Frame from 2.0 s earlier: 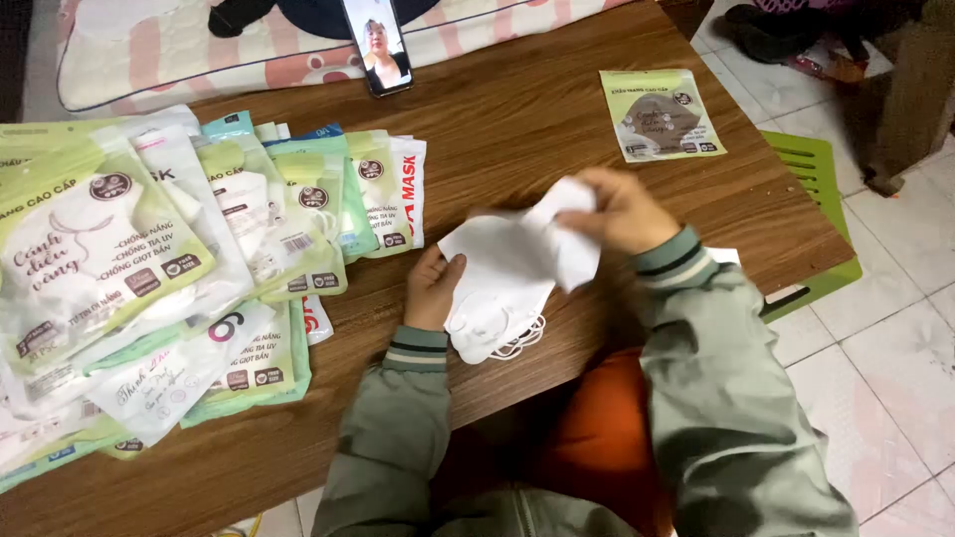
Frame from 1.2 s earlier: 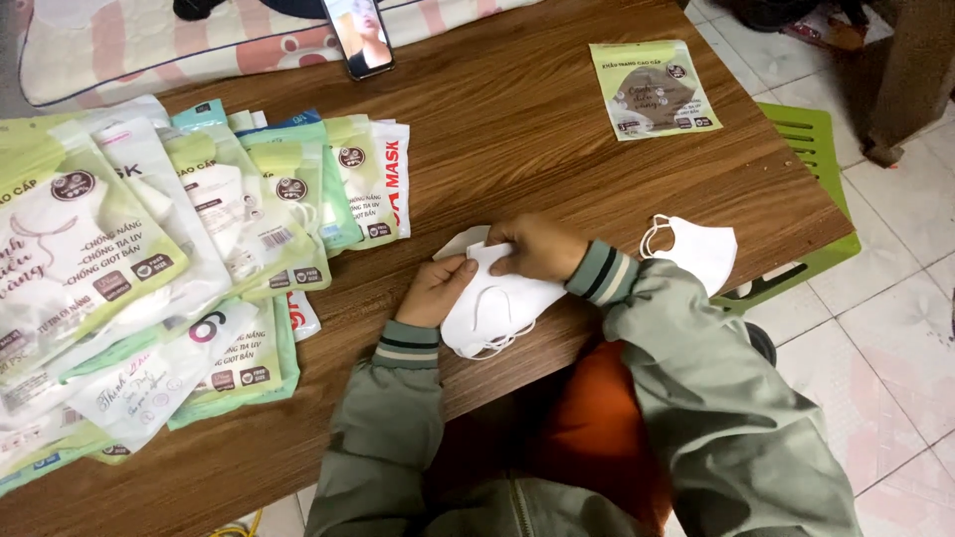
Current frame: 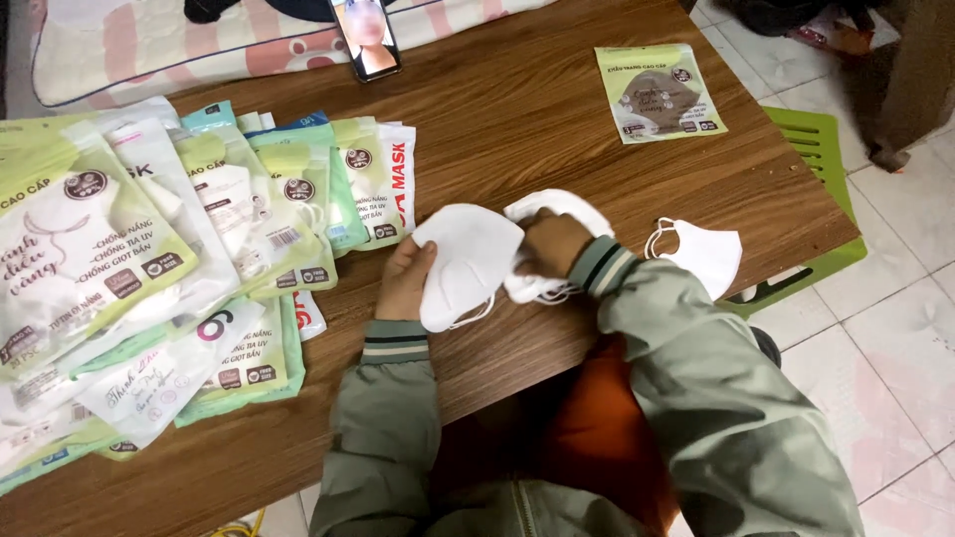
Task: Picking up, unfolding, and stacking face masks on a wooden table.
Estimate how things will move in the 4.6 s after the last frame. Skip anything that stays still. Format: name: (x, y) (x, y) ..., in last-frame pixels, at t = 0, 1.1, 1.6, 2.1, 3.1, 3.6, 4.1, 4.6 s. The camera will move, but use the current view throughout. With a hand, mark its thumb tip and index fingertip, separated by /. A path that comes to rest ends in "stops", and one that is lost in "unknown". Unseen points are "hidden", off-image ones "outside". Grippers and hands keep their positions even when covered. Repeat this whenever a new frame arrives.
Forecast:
white face mask: (467, 263) (483, 275) (483, 276) (479, 275) hidden hidden hidden hidden
white face mask: hidden (575, 228) (573, 228) (569, 224) (486, 276) (486, 274) (483, 276) hidden
white face mask: hidden hidden hidden hidden (565, 240) (570, 230) (531, 188) (489, 275)
left hand: (432, 242)/(436, 231) (453, 254)/(466, 240) (456, 257)/(464, 243) (456, 248)/(462, 241) (462, 244)/(466, 251) (457, 248)/(461, 250) (452, 245)/(455, 251) (457, 247)/(463, 253)
right hand: (518, 275)/(520, 247) (563, 224)/(601, 192) (569, 221)/(595, 184) (573, 173)/(578, 174) (539, 199)/(551, 183) (561, 220)/(589, 176) (562, 157)/(564, 145) (489, 236)/(492, 233)

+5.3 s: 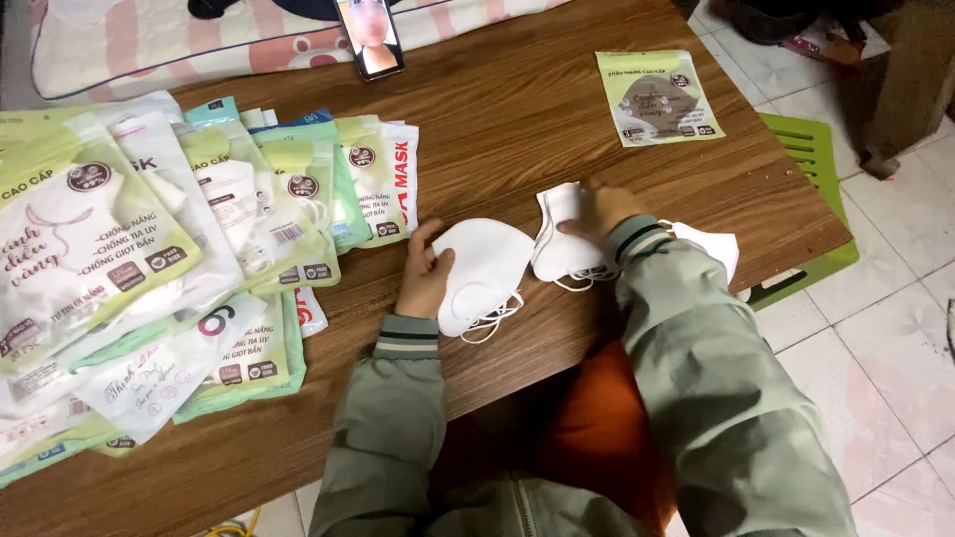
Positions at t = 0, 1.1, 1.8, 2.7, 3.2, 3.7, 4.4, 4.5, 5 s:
white face mask: (569, 233) (566, 230) (568, 234) (490, 284) (481, 274) stops
left hand: (446, 249)/(434, 220) (457, 258)/(461, 242) (459, 259)/(463, 243) (472, 257)/(473, 257) (457, 247)/(459, 252) stops
right hand: (558, 225)/(584, 187) (575, 209)/(584, 181) (568, 225)/(582, 207) (477, 259)/(475, 240) (562, 232)/(585, 196) (577, 216)/(586, 190) (566, 227)/(582, 200) (564, 229)/(585, 200) (575, 218)/(590, 201)

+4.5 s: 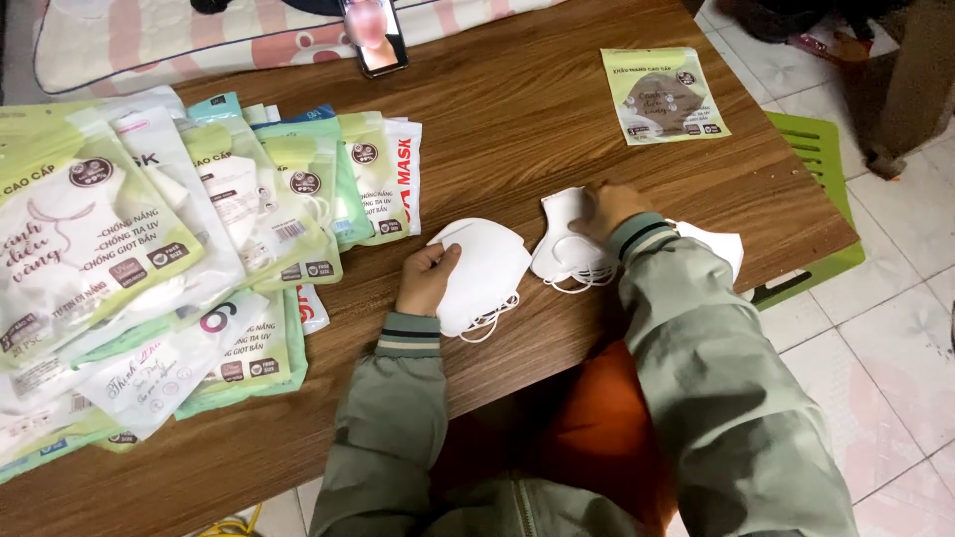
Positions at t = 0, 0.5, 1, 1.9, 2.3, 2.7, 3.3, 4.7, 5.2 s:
white face mask: (483, 272) (483, 271) (459, 283) hidden hidden hidden hidden hidden hidden
white face mask: (570, 236) (573, 240) (518, 250) (490, 270) (492, 270) (486, 271) (480, 269) hidden hidden
white face mask: hidden hidden hidden (596, 226) (596, 226) (578, 236) (553, 167) (506, 245) (521, 245)
left hand: (457, 242)/(459, 255) (457, 244)/(461, 252) (455, 245)/(459, 254) (460, 245)/(462, 240) (463, 254)/(469, 238) (460, 256)/(470, 243) (455, 256)/(464, 241) (458, 237)/(466, 243) (460, 251)/(455, 231)
right hand: (569, 227)/(591, 198) (580, 216)/(595, 199) (527, 219)/(526, 208) (516, 217)/(517, 207) (564, 231)/(591, 194) (582, 206)/(588, 191) (602, 143)/(604, 135) (510, 206)/(515, 194) (516, 210)/(516, 199)

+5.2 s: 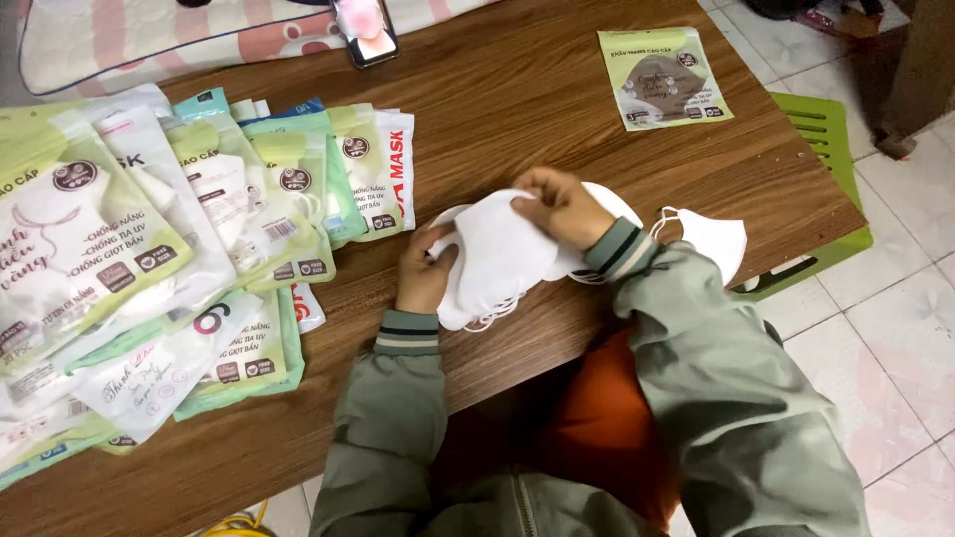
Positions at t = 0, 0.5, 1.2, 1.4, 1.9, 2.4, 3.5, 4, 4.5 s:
white face mask: (500, 251) (482, 271) (479, 274) (474, 274) (472, 274) (474, 275) hidden hidden hidden
white face mask: hidden (601, 213) (573, 234) (577, 225) (570, 234) (572, 236) (503, 271) (491, 267) (495, 276)
left hand: (455, 246)/(450, 227) (452, 236)/(457, 235) (457, 236)/(461, 239) (455, 233)/(461, 238) (454, 233)/(461, 238) (454, 232)/(462, 239) (465, 233)/(474, 239) (458, 233)/(461, 229) (461, 243)/(471, 239)
right hand: (510, 204)/(510, 192) (499, 208)/(501, 200) (569, 210)/(582, 178) (582, 177)/(588, 162) (565, 212)/(584, 189) (582, 205)/(593, 196) (494, 226)/(494, 225) (548, 207)/(566, 177) (564, 220)/(587, 178)

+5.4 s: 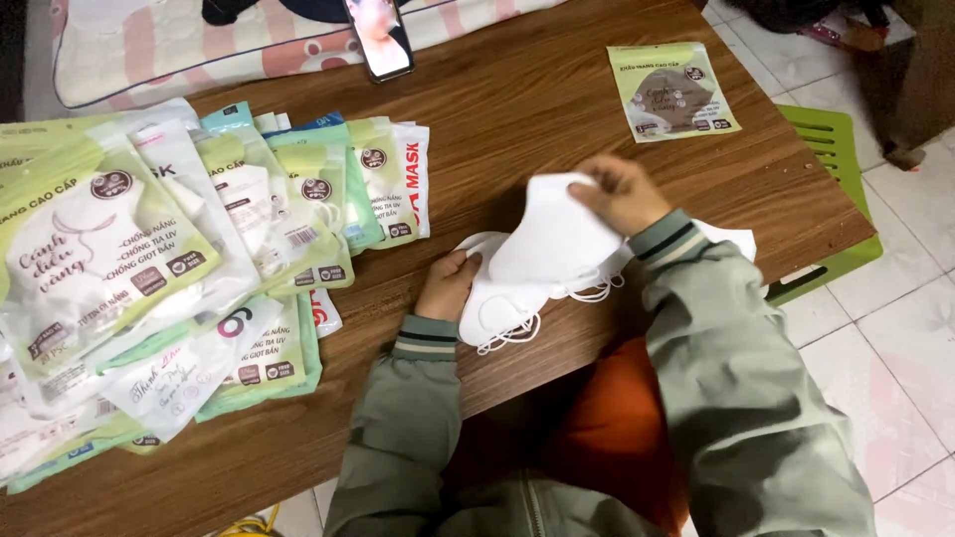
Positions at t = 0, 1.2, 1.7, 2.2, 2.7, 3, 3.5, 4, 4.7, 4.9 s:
white face mask: (555, 234) (501, 290) (494, 297) (493, 296) (498, 295) (495, 300) hidden hidden hidden hidden
white face mask: hidden hidden (580, 247) (579, 247) (584, 238) (570, 219) (505, 297) (503, 291) stops
right hand: (567, 197)/(568, 182) (528, 201)/(529, 202) (561, 232)/(599, 209) (564, 234)/(593, 203) (593, 202)/(604, 185) (585, 184)/(589, 168) (490, 264)/(488, 245) (565, 244)/(589, 201) (582, 222)/(593, 203) (579, 192)/(584, 176)

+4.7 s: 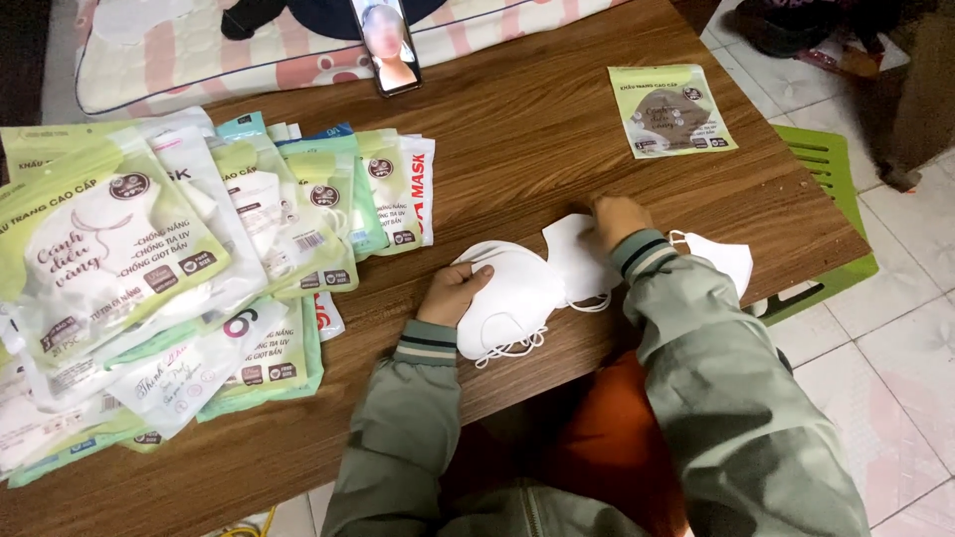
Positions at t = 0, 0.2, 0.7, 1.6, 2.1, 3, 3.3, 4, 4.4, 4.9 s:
white face mask: (507, 300) (503, 299) (489, 317) hidden hidden hidden hidden hidden hidden hidden
white face mask: (579, 258) (576, 246) (549, 254) (510, 296) (512, 298) hidden hidden hidden hidden hidden
white face mask: hidden hidden hidden (584, 260) (587, 258) (520, 292) (521, 296) (520, 295) (508, 304) hidden
white face mask: hidden hidden hidden hidden hidden (594, 222) (578, 236) (571, 208) (554, 207) (509, 284)
left hand: (497, 263)/(495, 278) (495, 262)/(496, 278) (488, 258)/(495, 269) (493, 272)/(485, 242) (499, 279)/(502, 266) (502, 258)/(506, 267) (499, 260)/(503, 274) (494, 261)/(500, 266) (471, 261)/(477, 266) (469, 247)/(485, 250)
right hand: (585, 235)/(596, 216) (582, 206)/(587, 190) (554, 219)/(556, 209) (577, 233)/(600, 205) (591, 231)/(611, 222) (514, 253)/(520, 252) (572, 216)/(592, 199) (594, 195)/(605, 188) (576, 195)/(581, 164) (516, 253)/(518, 228)

